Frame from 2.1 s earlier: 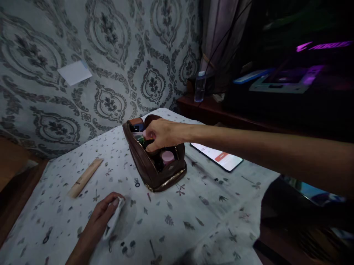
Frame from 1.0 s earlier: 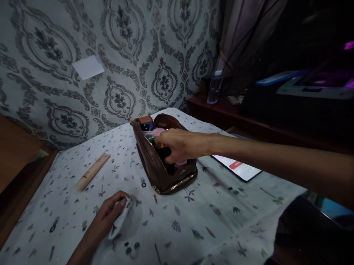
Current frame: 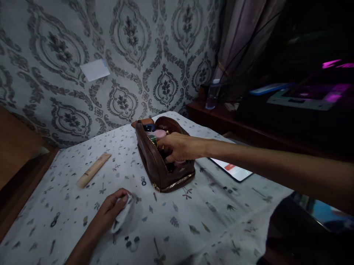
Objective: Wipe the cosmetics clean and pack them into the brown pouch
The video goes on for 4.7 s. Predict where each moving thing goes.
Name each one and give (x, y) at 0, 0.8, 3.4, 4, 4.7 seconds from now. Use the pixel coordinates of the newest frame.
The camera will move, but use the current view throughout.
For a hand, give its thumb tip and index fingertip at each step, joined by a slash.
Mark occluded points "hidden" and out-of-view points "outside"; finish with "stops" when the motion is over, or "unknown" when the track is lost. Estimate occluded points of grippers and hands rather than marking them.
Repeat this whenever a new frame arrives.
beige cosmetic tube: (95, 170) (95, 170) (95, 170) (111, 188) (99, 188)
white wipe: (122, 213) (123, 214) (105, 213) (103, 211) (121, 192)
left hand: (130, 193)/(130, 201) (131, 194)/(130, 202) (106, 199)/(112, 192) (99, 219)/(105, 201) (118, 194)/(125, 185)
right hand: (167, 160)/(160, 156) (162, 158)/(156, 155) (108, 204)/(107, 192) (122, 204)/(110, 187) (119, 201)/(118, 174)

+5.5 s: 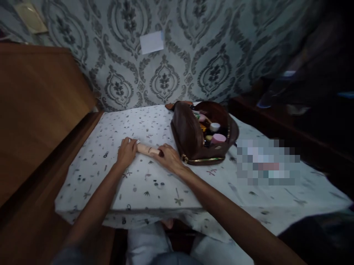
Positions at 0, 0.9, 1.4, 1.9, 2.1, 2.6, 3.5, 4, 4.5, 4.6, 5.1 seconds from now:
beige cosmetic tube: (145, 149) (147, 150) (149, 151) (145, 150) (143, 150) (143, 149) (143, 154) (128, 154) (139, 156) (139, 156) (136, 157)
white wipe: (136, 143) (141, 144) (140, 144) (138, 144) hidden hidden hidden (155, 150) (129, 146) (128, 148) (116, 151)
left hand: (135, 144)/(137, 141) (138, 147)/(142, 141) (144, 150)/(150, 144) (134, 145)/(138, 143) (131, 144)/(134, 144) (129, 144)/(132, 141) (131, 147)/(133, 148) (152, 149)/(152, 151) (130, 145)/(129, 152) (127, 144)/(125, 154) (114, 139)/(115, 148)
right hand: (152, 155)/(156, 156) (152, 155)/(153, 150) (153, 157)/(150, 150) (153, 157)/(151, 148) (152, 154)/(151, 148) (151, 152)/(152, 146) (151, 157)/(153, 154) (151, 158)/(152, 154) (151, 161)/(151, 157) (151, 161)/(151, 157) (148, 160)/(147, 156)

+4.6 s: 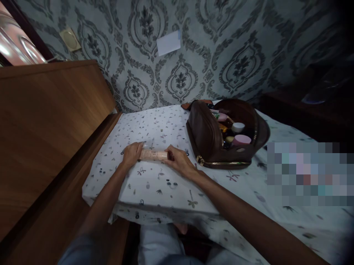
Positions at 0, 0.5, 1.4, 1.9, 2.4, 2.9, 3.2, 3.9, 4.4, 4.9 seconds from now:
beige cosmetic tube: (153, 155) (150, 155) (152, 156) (155, 149) (142, 153) (154, 151) (155, 151) (155, 151) (155, 151) (147, 152)
white wipe: (143, 146) (132, 149) (141, 151) (140, 150) (170, 146) (141, 146) (142, 147) (143, 149) (143, 151) (168, 153)
left hand: (142, 142)/(140, 152) (130, 137)/(131, 146) (147, 156)/(141, 153) (147, 153)/(140, 156) (166, 147)/(166, 141) (143, 144)/(143, 150) (146, 143)/(146, 145) (148, 155)/(149, 146) (143, 156)/(147, 148) (160, 160)/(167, 147)
right hand: (165, 161)/(165, 156) (162, 159)/(161, 156) (161, 153)/(166, 158) (166, 148)/(167, 140) (166, 147)/(168, 143) (166, 147)/(169, 145) (166, 147)/(167, 144) (166, 146)/(169, 150) (165, 149)/(166, 145) (164, 150)/(166, 149)

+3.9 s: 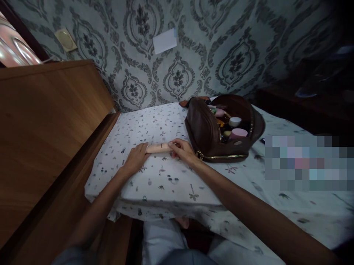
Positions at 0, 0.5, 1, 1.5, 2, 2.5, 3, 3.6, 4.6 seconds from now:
beige cosmetic tube: (156, 149) (155, 148) (148, 150) (157, 147) (151, 145) (162, 149) (153, 143) (155, 136) (154, 154)
white wipe: (143, 147) (144, 149) (168, 150) (149, 147) (170, 150) (156, 149) (144, 141) (150, 153) (136, 162)
left hand: (148, 153)/(149, 144) (143, 154)/(147, 146) (160, 156)/(167, 144) (143, 151)/(148, 139) (161, 155)/(168, 142) (152, 155)/(151, 139) (148, 138)/(152, 141) (160, 154)/(155, 146) (144, 156)/(144, 153)
right hand: (167, 143)/(169, 147) (165, 146)/(166, 142) (165, 146)/(166, 145) (166, 143)/(170, 148) (167, 142)/(171, 149) (166, 145)/(168, 151) (161, 156)/(157, 148) (164, 147)/(163, 138) (162, 158)/(163, 153)

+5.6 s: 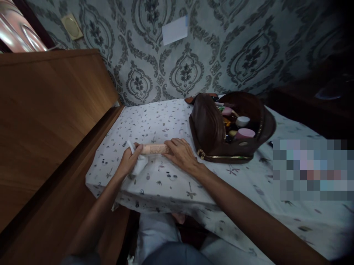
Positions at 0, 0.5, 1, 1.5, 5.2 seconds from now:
beige cosmetic tube: (157, 149) (156, 146) (158, 145) (158, 147) (166, 148)
white wipe: (137, 158) (131, 148) (136, 156) (138, 155) (160, 157)
left hand: (142, 145)/(141, 153) (141, 147)/(139, 139) (140, 150)/(145, 146) (146, 152)/(148, 140) (168, 133)/(164, 134)
right hand: (164, 152)/(165, 148) (165, 152)/(166, 146) (165, 151)/(166, 145) (164, 152)/(165, 146) (161, 169)/(160, 166)

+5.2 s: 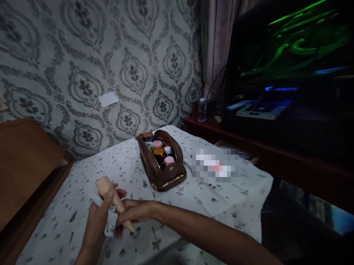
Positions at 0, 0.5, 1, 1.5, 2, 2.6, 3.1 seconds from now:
beige cosmetic tube: (115, 202) (111, 193) (115, 202) (121, 220) (121, 218) (128, 203) (131, 194)
white wipe: (109, 217) (105, 221) (102, 232) (95, 241) (100, 232) (93, 229) (105, 185)
left hand: (110, 186)/(112, 185) (112, 195)/(109, 198) (106, 208)/(105, 218) (94, 212)/(93, 219) (103, 233)/(103, 217) (122, 213)/(120, 203) (116, 168)/(125, 168)
right hand: (113, 232)/(115, 227) (110, 205)/(109, 194) (112, 193)/(120, 190) (132, 217)/(135, 210) (136, 221)/(134, 207) (122, 206)/(132, 199) (128, 201)/(127, 202)

